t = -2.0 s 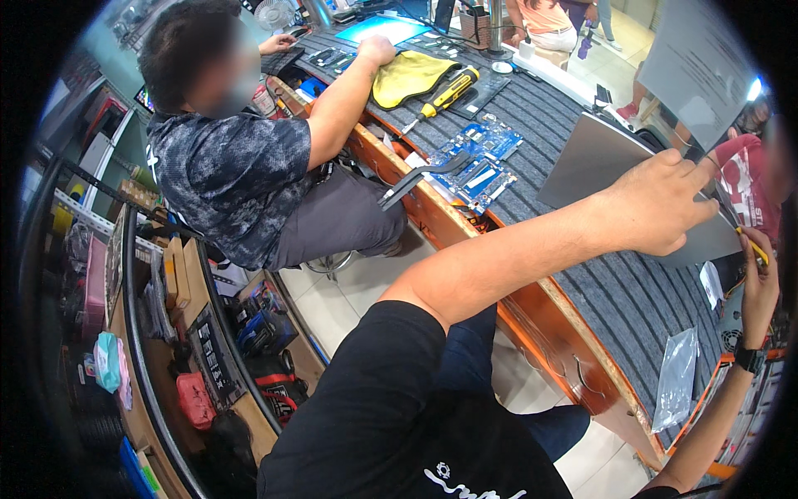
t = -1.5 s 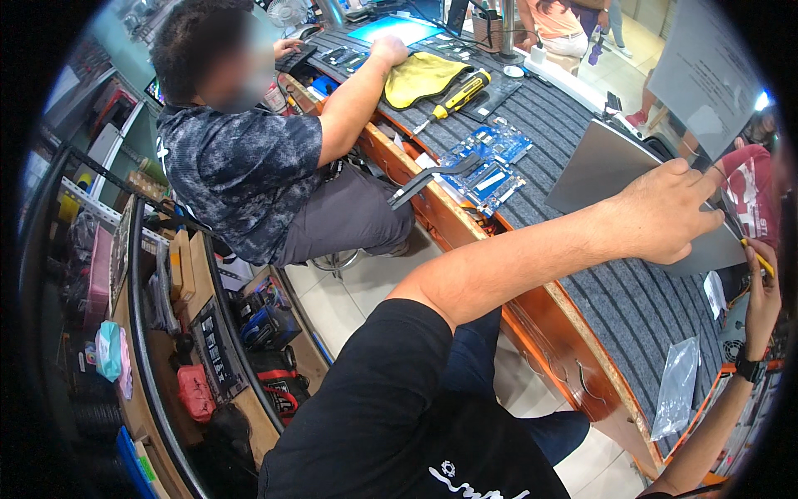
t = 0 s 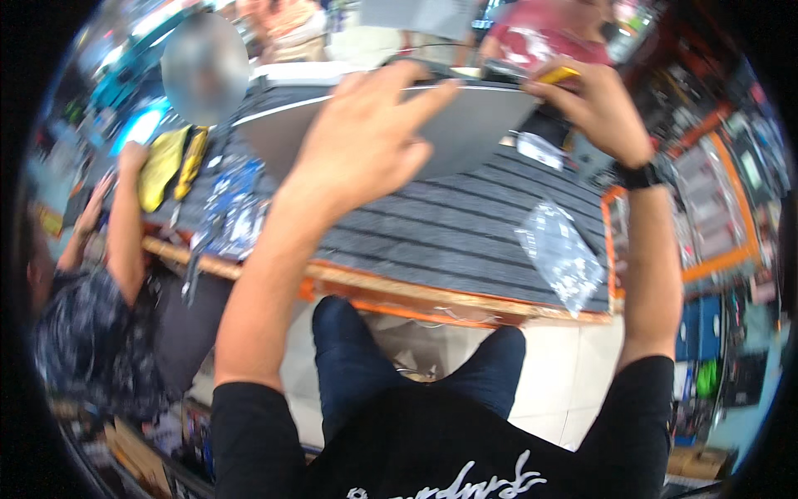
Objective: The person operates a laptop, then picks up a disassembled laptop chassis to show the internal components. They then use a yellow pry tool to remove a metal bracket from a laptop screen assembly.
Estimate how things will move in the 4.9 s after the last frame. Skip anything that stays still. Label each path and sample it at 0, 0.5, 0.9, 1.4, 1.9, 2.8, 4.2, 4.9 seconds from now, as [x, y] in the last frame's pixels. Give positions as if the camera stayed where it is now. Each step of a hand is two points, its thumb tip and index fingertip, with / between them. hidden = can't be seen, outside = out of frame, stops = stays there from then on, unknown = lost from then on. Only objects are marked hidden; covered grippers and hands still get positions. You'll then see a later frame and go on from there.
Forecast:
grey laptop screen assembly: [393, 135] [410, 136] [403, 140] [445, 226] [413, 225] [399, 227] [386, 226] [387, 222]
yellow pry tool: [557, 76] [552, 89] [603, 100] [609, 273] [492, 301] [476, 295] [374, 270] [376, 272]
left hand: [413, 135]/[461, 84] [403, 137]/[461, 87] [425, 136]/[467, 99] [413, 264]/[449, 233] [401, 284]/[416, 274] [418, 284]/[418, 272] [325, 283]/[318, 267] [330, 282]/[323, 267]
right hand: [540, 89]/[537, 82] [531, 97]/[528, 84] [581, 98]/[574, 88] [579, 273]/[572, 263] [491, 296]/[490, 279] [480, 291]/[477, 279] [362, 284]/[370, 270] [372, 280]/[372, 270]

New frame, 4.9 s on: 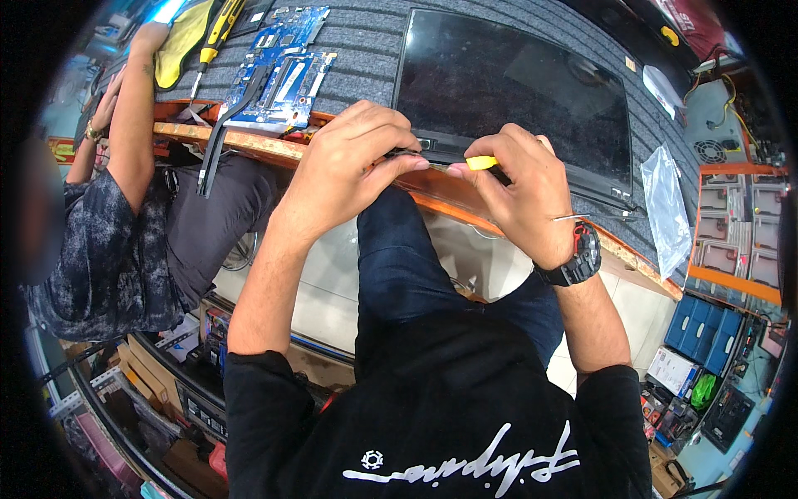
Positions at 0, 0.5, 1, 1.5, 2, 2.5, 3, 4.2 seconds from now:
grey laptop screen assembly: [516, 100] [517, 103] [538, 105] [527, 106] [530, 106] [537, 108] [559, 118] [569, 120]
yellow pry tool: [481, 162] [468, 178] [453, 170] [555, 178] [552, 176] [593, 190] [642, 279] [666, 201]
left hand: [415, 166]/[411, 144] [415, 183]/[412, 158] [412, 176]/[411, 156] [420, 182]/[415, 157] [423, 174]/[419, 155] [404, 159]/[398, 138] [539, 222]/[556, 193] [567, 194]/[568, 174]
right hand: [474, 172]/[478, 159] [463, 185]/[467, 169] [455, 177]/[457, 163] [528, 193]/[543, 173] [533, 191]/[545, 171] [574, 196]/[584, 187] [624, 296]/[624, 274] [599, 207]/[610, 196]

